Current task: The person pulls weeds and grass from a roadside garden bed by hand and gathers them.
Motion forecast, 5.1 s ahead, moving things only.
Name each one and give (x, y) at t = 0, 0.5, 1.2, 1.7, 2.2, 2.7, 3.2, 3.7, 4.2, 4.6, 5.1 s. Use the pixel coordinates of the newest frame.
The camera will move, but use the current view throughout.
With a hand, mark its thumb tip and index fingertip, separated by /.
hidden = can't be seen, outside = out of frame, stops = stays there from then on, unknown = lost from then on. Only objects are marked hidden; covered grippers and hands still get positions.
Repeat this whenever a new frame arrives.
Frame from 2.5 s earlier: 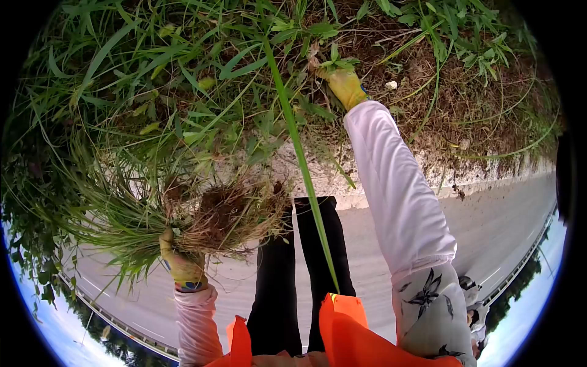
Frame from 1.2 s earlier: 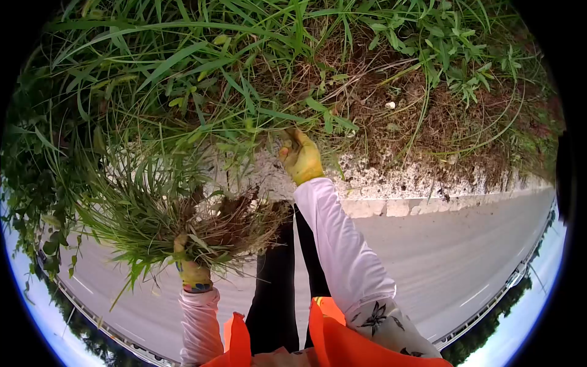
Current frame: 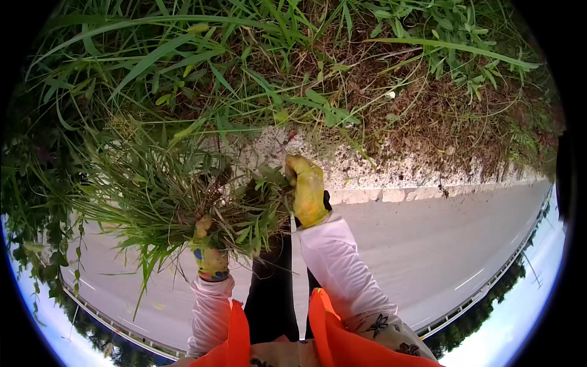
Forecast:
large bundle of grass with soil-covered roots: (188, 204) (188, 211) (193, 211) (193, 209) (194, 207) (179, 203) (188, 239) (165, 278) hidden hidden hidden
left hand: (210, 229)/(211, 222) (193, 227)/(202, 220) (194, 225)/(202, 224) (198, 229)/(200, 219) (196, 226)/(201, 219) (215, 233)/(223, 223) (234, 285)/(256, 254) (232, 327)/(249, 305) (299, 256)/(306, 247) (287, 157)/(286, 134) (270, 113)/(267, 103)
right hand: (292, 157)/(291, 171) (347, 91)/(335, 101) (339, 113)/(332, 113) (324, 97)/(321, 107) (327, 120)/(319, 127) (252, 185)/(260, 187) (272, 310)/(269, 286) (345, 329)/(332, 300) unknown

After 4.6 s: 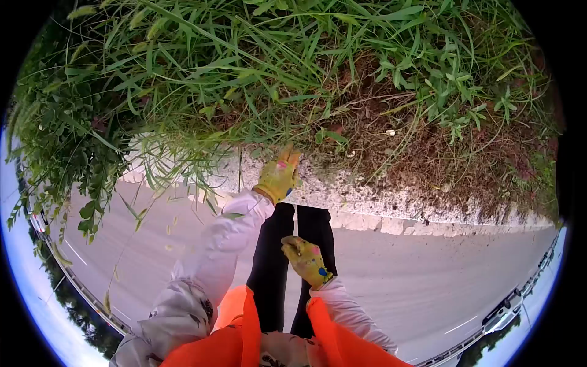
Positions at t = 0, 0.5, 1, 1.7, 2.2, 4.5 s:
left hand: (294, 172)/(296, 155) (287, 136)/(286, 128) (274, 139)/(275, 131) (272, 107)/(266, 106) (270, 103)/(269, 93) (313, 110)/(316, 107)
right hand: (290, 244)/(288, 240) (320, 224)/(316, 222) unknown

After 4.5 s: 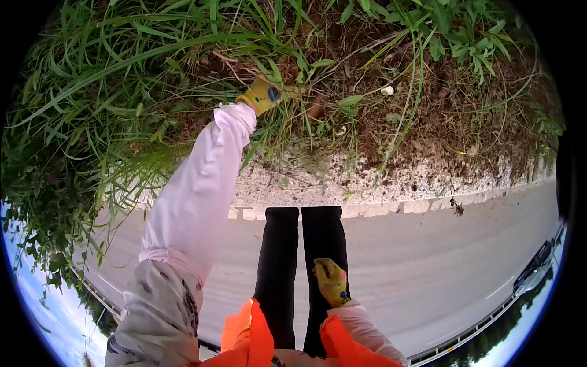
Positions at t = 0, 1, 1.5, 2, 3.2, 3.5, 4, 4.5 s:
bunch of grass with dry stems: (271, 112) (238, 125) (163, 134) (171, 169) (138, 241) (189, 220) (272, 91) (266, 91)
left hand: (275, 87)/(280, 82) (237, 105)/(243, 97) (159, 121)/(156, 123) (172, 165)/(162, 172) (149, 240)/(133, 225) (219, 226)/(213, 206) (273, 75)/(273, 65) (265, 81)/(277, 62)
right hand: (320, 265)/(318, 263) (308, 264)/(306, 262) (311, 266)/(309, 263) (143, 191)/(143, 163) unknown

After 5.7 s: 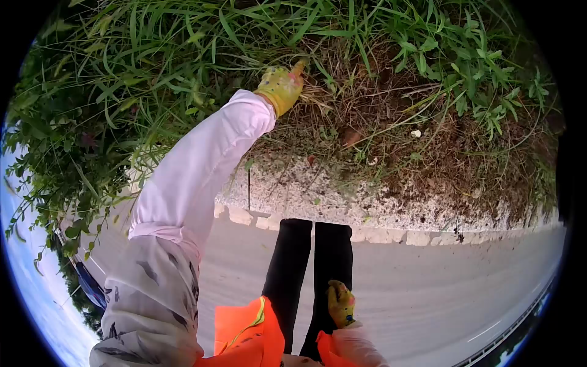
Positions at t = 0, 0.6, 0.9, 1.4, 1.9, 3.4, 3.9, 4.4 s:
bunch of grass with dry stems: (295, 95) (287, 85) (261, 74) (236, 141) (229, 109) (245, 223) hidden hidden
left hand: (293, 82)/(290, 76) (288, 68)/(288, 60) (280, 47)/(276, 47) (242, 130)/(246, 120) (236, 88)/(231, 87) (207, 216)/(235, 189) (107, 343)/(110, 313) (229, 277)/(238, 271)
right hand: (335, 287)/(333, 282) (327, 279)/(325, 276) (325, 278)/(323, 275) (327, 278)/(326, 275) (326, 277)/(325, 275) (240, 273)/(286, 192) unknown

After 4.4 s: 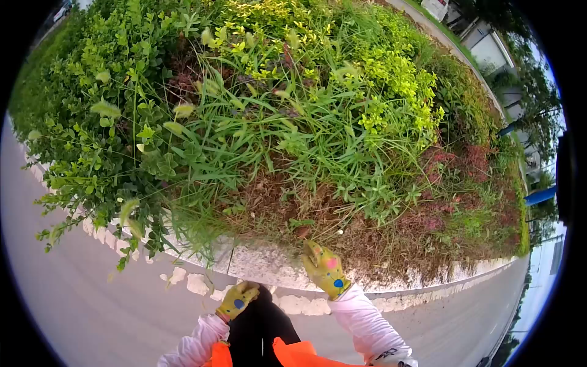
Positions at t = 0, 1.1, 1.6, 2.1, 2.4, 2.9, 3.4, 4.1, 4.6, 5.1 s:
clump of thin foxtail grass with roots: (197, 229) (197, 229) (197, 229) (197, 229) (197, 229) (197, 229) (197, 229) (189, 227) (210, 240) (197, 244)
left hand: (255, 290)/(257, 289) (232, 239)/(227, 237) (256, 248)/(260, 243) (262, 233)/(256, 229) (256, 239)/(252, 236) (244, 221)/(237, 216) (257, 235)/(256, 233) (222, 237)/(219, 235) (221, 223)/(219, 210) (200, 235)/(199, 231)
right hand: (306, 259)/(307, 248) (234, 232)/(233, 236) (270, 246)/(266, 245) (263, 234)/(257, 235) (251, 232)/(249, 232) (251, 221)/(248, 224) (262, 223)/(259, 221) (228, 226)/(224, 228) (232, 234)/(231, 233) (208, 216)/(204, 216)

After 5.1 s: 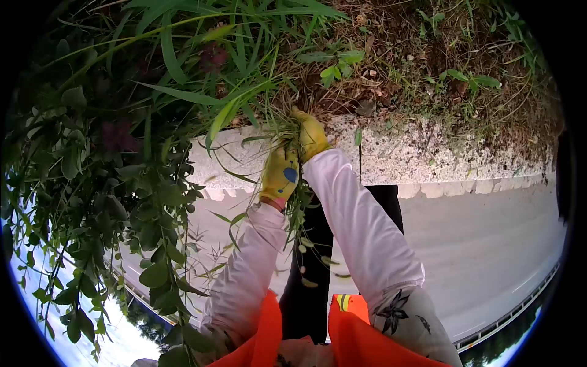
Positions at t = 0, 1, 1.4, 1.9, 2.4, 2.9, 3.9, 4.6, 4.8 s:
clump of thin foxtail grass with roots: (295, 170) (433, 163) (423, 187) (455, 159) (435, 199) (416, 215) (397, 210) (390, 212) (388, 213)
left hand: (295, 152)/(291, 145) (389, 132)/(386, 116) (307, 109)/(301, 114) (360, 66)/(360, 46) (342, 66)/(340, 72) (313, 86)/(308, 77) (281, 22)/(277, 4) (275, 40)/(271, 30) (278, 42)/(270, 34)
right hand: (295, 108)/(287, 112) (437, 92)/(440, 96) (433, 129)/(424, 128) (460, 108)/(455, 115) (428, 183)/(419, 185) (412, 200)/(406, 204) (392, 201)/(384, 201) (384, 207)/(377, 204) (383, 206)/(374, 206)

